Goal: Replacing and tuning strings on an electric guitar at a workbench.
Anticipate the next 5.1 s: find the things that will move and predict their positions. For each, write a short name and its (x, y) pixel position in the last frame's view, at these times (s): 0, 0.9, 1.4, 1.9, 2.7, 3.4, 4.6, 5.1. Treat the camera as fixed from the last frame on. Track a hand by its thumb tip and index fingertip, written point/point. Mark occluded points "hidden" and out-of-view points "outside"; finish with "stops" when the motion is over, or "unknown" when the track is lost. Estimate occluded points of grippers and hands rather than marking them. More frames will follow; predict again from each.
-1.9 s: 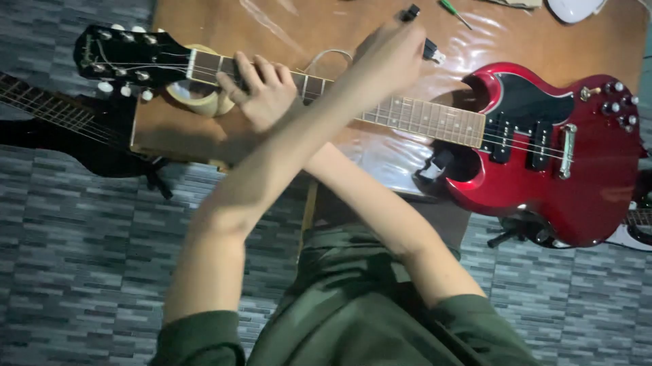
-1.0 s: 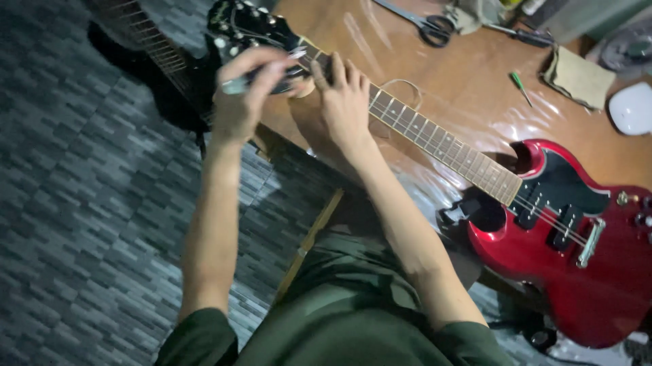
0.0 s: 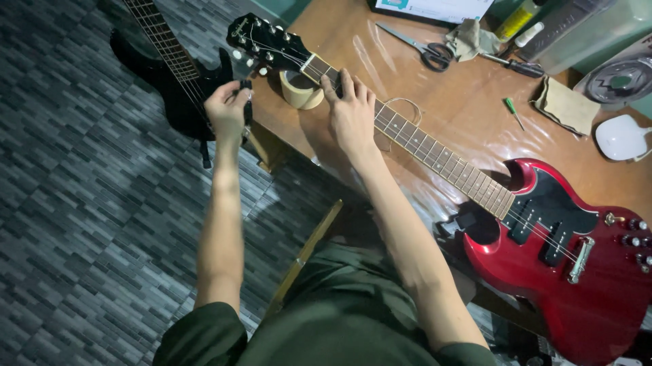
black string winder: (247, 97) (246, 81) (248, 69) (245, 70) (244, 69) (248, 70) (245, 66) (238, 55)
left hand: (252, 92)/(239, 81) (255, 85)/(246, 74) (255, 75)/(253, 70) (250, 80)/(241, 80) (243, 82)/(237, 85) (249, 86)/(246, 92) (246, 82)/(243, 90) (233, 63)/(228, 71)

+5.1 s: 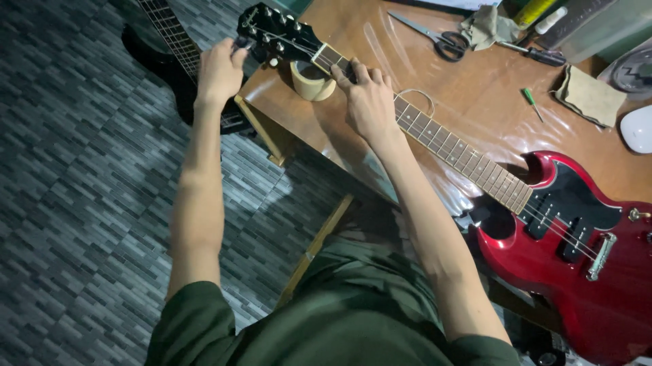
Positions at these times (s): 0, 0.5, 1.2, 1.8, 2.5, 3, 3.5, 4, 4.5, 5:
black string winder: (248, 47) (257, 64) (246, 55) (239, 55) (234, 54) (253, 54) (244, 49) (247, 59) (248, 60) (240, 58)
left hand: (243, 55)/(238, 63) (256, 77)/(252, 83) (244, 65)/(237, 61) (236, 60)/(234, 71) (228, 55)/(228, 50) (251, 61)/(244, 71) (244, 57)/(242, 64) (243, 67)/(240, 73) (248, 59)/(245, 75) (234, 53)/(240, 72)
right hand: (357, 95)/(333, 66) (356, 96)/(333, 66) (355, 97)/(333, 67) (413, 150)/(413, 126) (495, 222)/(535, 211) (475, 212)/(512, 190) stops

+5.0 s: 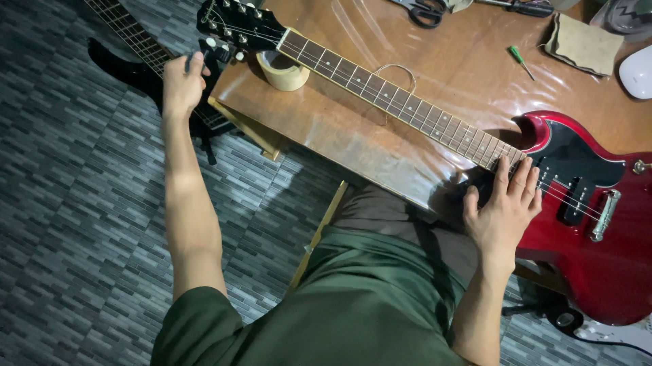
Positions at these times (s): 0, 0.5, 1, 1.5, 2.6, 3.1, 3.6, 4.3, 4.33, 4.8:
black string winder: (206, 58) (223, 56) (207, 48) (221, 57) (215, 53) (206, 49) (199, 54) (196, 56) (191, 62) (462, 185)
left hand: (198, 54)/(209, 73) (225, 68)/(218, 60) (210, 56)/(213, 65) (222, 67)/(224, 77) (214, 59)/(220, 71) (205, 54)/(212, 63) (197, 55)/(199, 62) (195, 62)/(201, 72) (197, 64)/(202, 75) (423, 205)/(432, 206)
right hand: (473, 191)/(506, 156) (474, 190)/(507, 156) (473, 187)/(514, 156) (474, 182)/(512, 168) (504, 166)/(515, 147) (524, 155)/(524, 143) (501, 189)/(533, 166) (505, 204)/(540, 187) (506, 205)/(539, 187) (453, 209)/(468, 176)

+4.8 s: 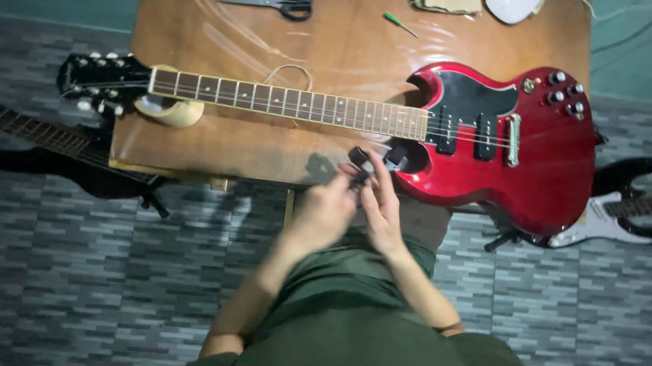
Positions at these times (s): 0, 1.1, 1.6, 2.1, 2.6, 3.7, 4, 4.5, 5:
black string winder: (361, 169) (325, 85) (328, 81) stops
loose guitar string: (289, 78) (269, 155) (312, 200) (344, 203) (393, 221) (366, 224) (354, 223) (347, 226) (349, 219)
left hand: (345, 196)/(355, 193) (251, 162)/(252, 166) (290, 193)/(291, 204) (316, 183)/(334, 198) (395, 219)/(393, 204) (374, 218)/(375, 210) (328, 189)/(334, 184) (353, 237)/(346, 240) (339, 218)/(327, 191)
right hand: (369, 191)/(374, 154) (327, 107)/(342, 88) (320, 108)/(335, 79) (364, 197)/(354, 194) (421, 211)/(414, 209) (384, 218)/(386, 211) (367, 222)/(346, 218) (363, 222)/(349, 216) (370, 212)/(361, 208)

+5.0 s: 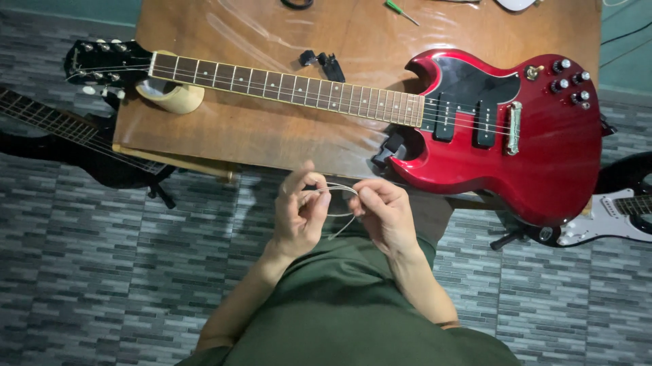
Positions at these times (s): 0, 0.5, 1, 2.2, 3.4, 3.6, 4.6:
loose guitar string: (340, 198) (328, 210) (302, 229) (312, 198) (300, 224) (308, 238) (293, 218)
left hand: (328, 195)/(315, 166) (316, 195)/(320, 193) outside (288, 163)/(309, 162) (249, 246)/(246, 251) (250, 254)/(247, 253) (286, 181)/(282, 180)
right hand: (361, 191)/(353, 187) (347, 209)/(336, 208) (334, 211)/(330, 219) (351, 195)/(339, 189) (355, 213)/(360, 221) (375, 225)/(381, 230) (324, 249)/(323, 255)

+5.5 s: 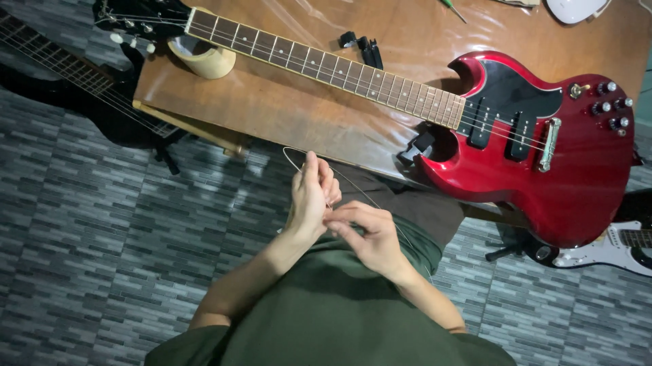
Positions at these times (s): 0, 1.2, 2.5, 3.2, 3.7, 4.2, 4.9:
loose guitar string: (331, 198) (372, 200) (384, 195) (389, 194) (384, 201) (383, 203) (387, 205)
left hand: (310, 151)/(329, 171) (375, 204)/(372, 208) (381, 196)/(377, 195) (382, 191)/(381, 193) (377, 199)/(375, 203) (370, 201)/(373, 204) (380, 209)/(383, 207)
right hand: (329, 223)/(326, 215) (375, 198)/(369, 196) (392, 196)/(384, 198) (388, 197)/(390, 195) (385, 203)/(391, 198) (393, 207)/(390, 200) (394, 205)/(394, 202)

